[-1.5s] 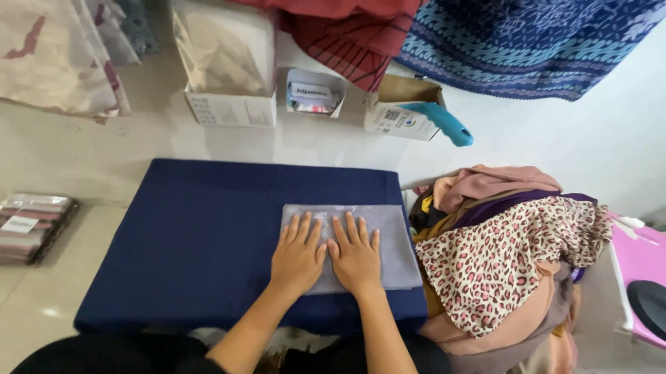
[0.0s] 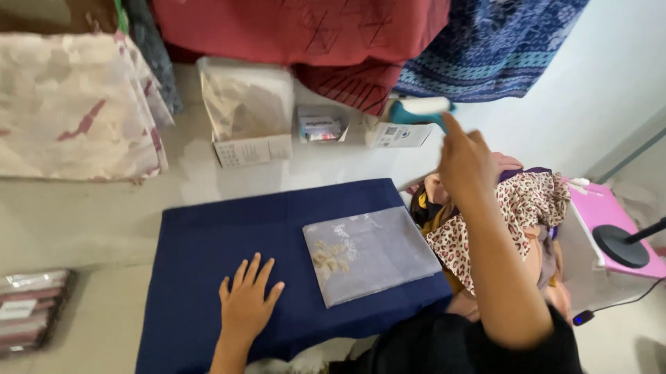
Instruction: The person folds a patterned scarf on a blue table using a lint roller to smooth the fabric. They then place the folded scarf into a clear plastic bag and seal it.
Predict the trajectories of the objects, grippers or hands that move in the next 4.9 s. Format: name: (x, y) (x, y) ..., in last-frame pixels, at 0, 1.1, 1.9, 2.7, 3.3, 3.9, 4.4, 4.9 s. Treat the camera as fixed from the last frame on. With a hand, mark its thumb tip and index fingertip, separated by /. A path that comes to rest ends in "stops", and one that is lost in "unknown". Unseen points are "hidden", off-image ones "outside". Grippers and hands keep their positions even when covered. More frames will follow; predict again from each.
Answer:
blue lint roller with white roll: (427, 112) (334, 260) (351, 286) (352, 291) (357, 292) (385, 287) (368, 254) (371, 257)
left hand: (281, 287)/(269, 262) (279, 286)/(265, 262) (279, 285)/(266, 262) (280, 285)/(267, 262) (281, 286)/(269, 263) (335, 281)/(333, 255) (340, 281)/(330, 256) (355, 298)/(319, 255)
right hand: (445, 142)/(442, 115) (344, 290)/(343, 263) (366, 317)/(361, 289) (369, 325)/(365, 296) (375, 330)/(371, 300) (405, 316)/(400, 290) (383, 284)/(381, 259) (384, 286)/(383, 261)

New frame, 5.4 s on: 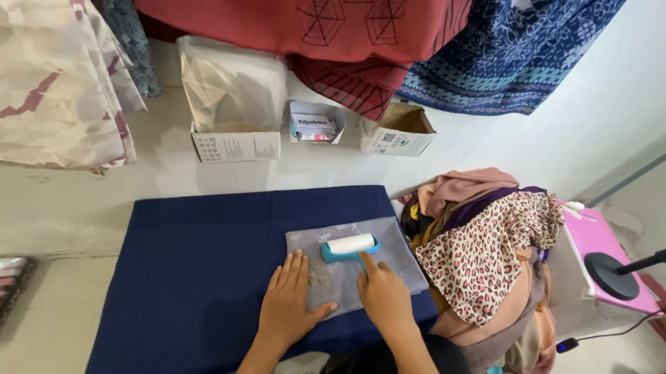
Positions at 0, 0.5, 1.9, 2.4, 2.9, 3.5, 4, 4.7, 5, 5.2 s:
blue lint roller with white roll: (352, 250) (357, 257) (380, 226) (413, 296) (407, 285) (400, 259) (396, 236) (417, 268) (396, 219) (409, 238)
right hand: (361, 276)/(362, 251) (368, 291)/(368, 265) (391, 253)/(391, 232) (432, 326)/(429, 299) (423, 315)/(422, 288) (415, 286)/(414, 264) (408, 257)/(408, 239) (434, 292)/(431, 271) (412, 235)/(409, 221) (425, 256)/(420, 240)

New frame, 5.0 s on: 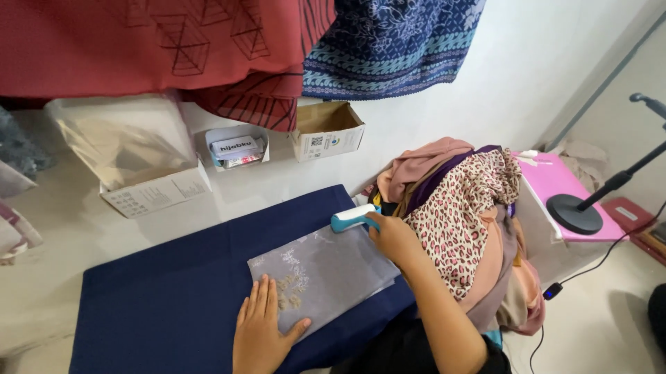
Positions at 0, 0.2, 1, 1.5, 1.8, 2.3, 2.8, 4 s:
blue lint roller with white roll: (357, 219) (372, 236) (372, 233) (383, 277) (340, 234) (398, 292) (343, 238) (380, 287)
right hand: (376, 232)/(370, 218) (391, 250)/(384, 235) (390, 250)/(386, 231) (407, 306)/(399, 278) (359, 257)/(355, 238) (426, 319)/(414, 291) (359, 258)/(354, 236) (403, 318)/(395, 288)

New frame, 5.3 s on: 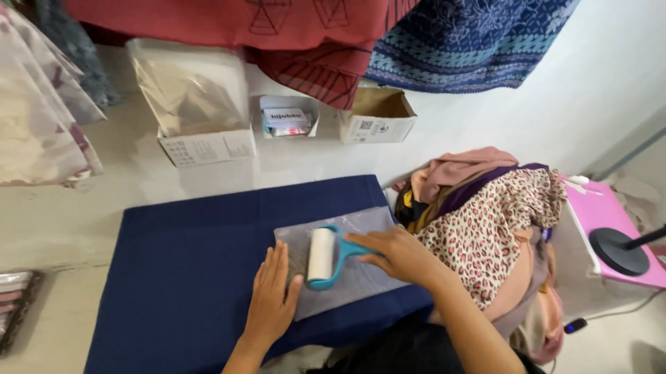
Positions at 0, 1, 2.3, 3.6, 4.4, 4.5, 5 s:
blue lint roller with white roll: (330, 253) (381, 213) (329, 281) (443, 123) (400, 118) stops
left hand: (300, 278)/(285, 247) (294, 262)/(283, 237) (295, 261)/(287, 239) (299, 266)/(288, 242) (292, 275)/(277, 249) (282, 277)/(270, 254) (308, 308)/(288, 320)
right hand: (362, 260)/(349, 239) (421, 216)/(389, 199) (359, 259)/(340, 266) (482, 159)/(480, 132) (350, 148)/(347, 145) (313, 210)/(298, 199) (290, 244)/(277, 245)

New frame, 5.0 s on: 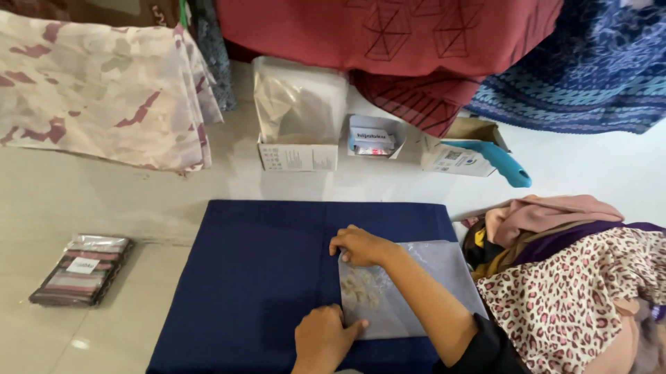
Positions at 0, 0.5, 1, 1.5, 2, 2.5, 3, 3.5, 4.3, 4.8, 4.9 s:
blue lint roller with white roll: (485, 151) (485, 151) (485, 151) (485, 151) (485, 151) (485, 151) (506, 129) (375, 288) (360, 232) (393, 304) (380, 300)
folded grey floral scarf: (408, 289) (416, 292) (391, 309) (347, 268) (333, 263) stops
left hand: (360, 324)/(339, 332) (357, 297)/(348, 285) (341, 232)/(332, 216) (313, 327)/(318, 322) (337, 311)/(324, 274) (305, 299)/(291, 266) (276, 293)/(264, 268) (319, 320)/(303, 284) (322, 319)/(307, 289) (323, 319)/(306, 285) (325, 320)/(303, 282)
right hand: (349, 256)/(336, 255) (445, 244)/(442, 236) (454, 224)/(454, 215) (413, 314)/(402, 310) (356, 290)/(362, 262) (430, 208)/(436, 196) (526, 174)/(538, 138) (389, 332)/(392, 297) (368, 264)/(373, 237) (416, 353)/(415, 317) (403, 347)/(401, 312)

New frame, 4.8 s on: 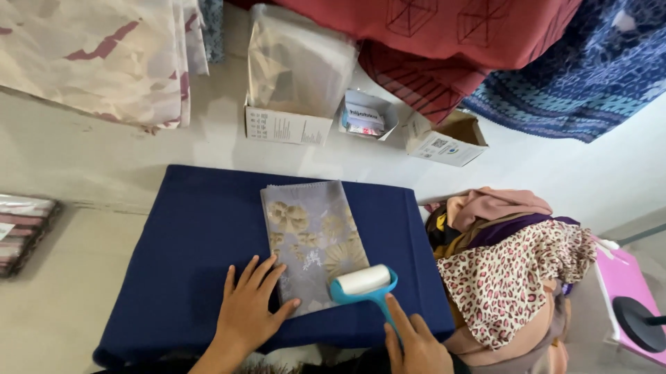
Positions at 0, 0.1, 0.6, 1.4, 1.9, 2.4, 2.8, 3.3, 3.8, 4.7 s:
blue lint roller with white roll: (365, 287) (355, 283) (296, 207) (340, 285) (317, 255) (364, 276) (347, 221) (340, 190) (290, 194) (306, 225)
left hand: (299, 302)/(280, 268) (301, 303)/(277, 264) (302, 306)/(270, 262) (307, 308)/(270, 256) (306, 308)/(272, 258) (304, 307)/(275, 262) (305, 308)/(276, 262) (310, 316)/(286, 272) (325, 318)/(328, 289) (325, 315)/(327, 285)
right hand: (387, 332)/(389, 300) (377, 327)/(378, 295) (307, 235)/(310, 209) (366, 322)/(362, 290) (335, 299)/(334, 266) (385, 319)/(387, 287) (360, 251)/(364, 224) (356, 216)/(358, 191) (303, 224)/(308, 197) (319, 257)/(322, 223)

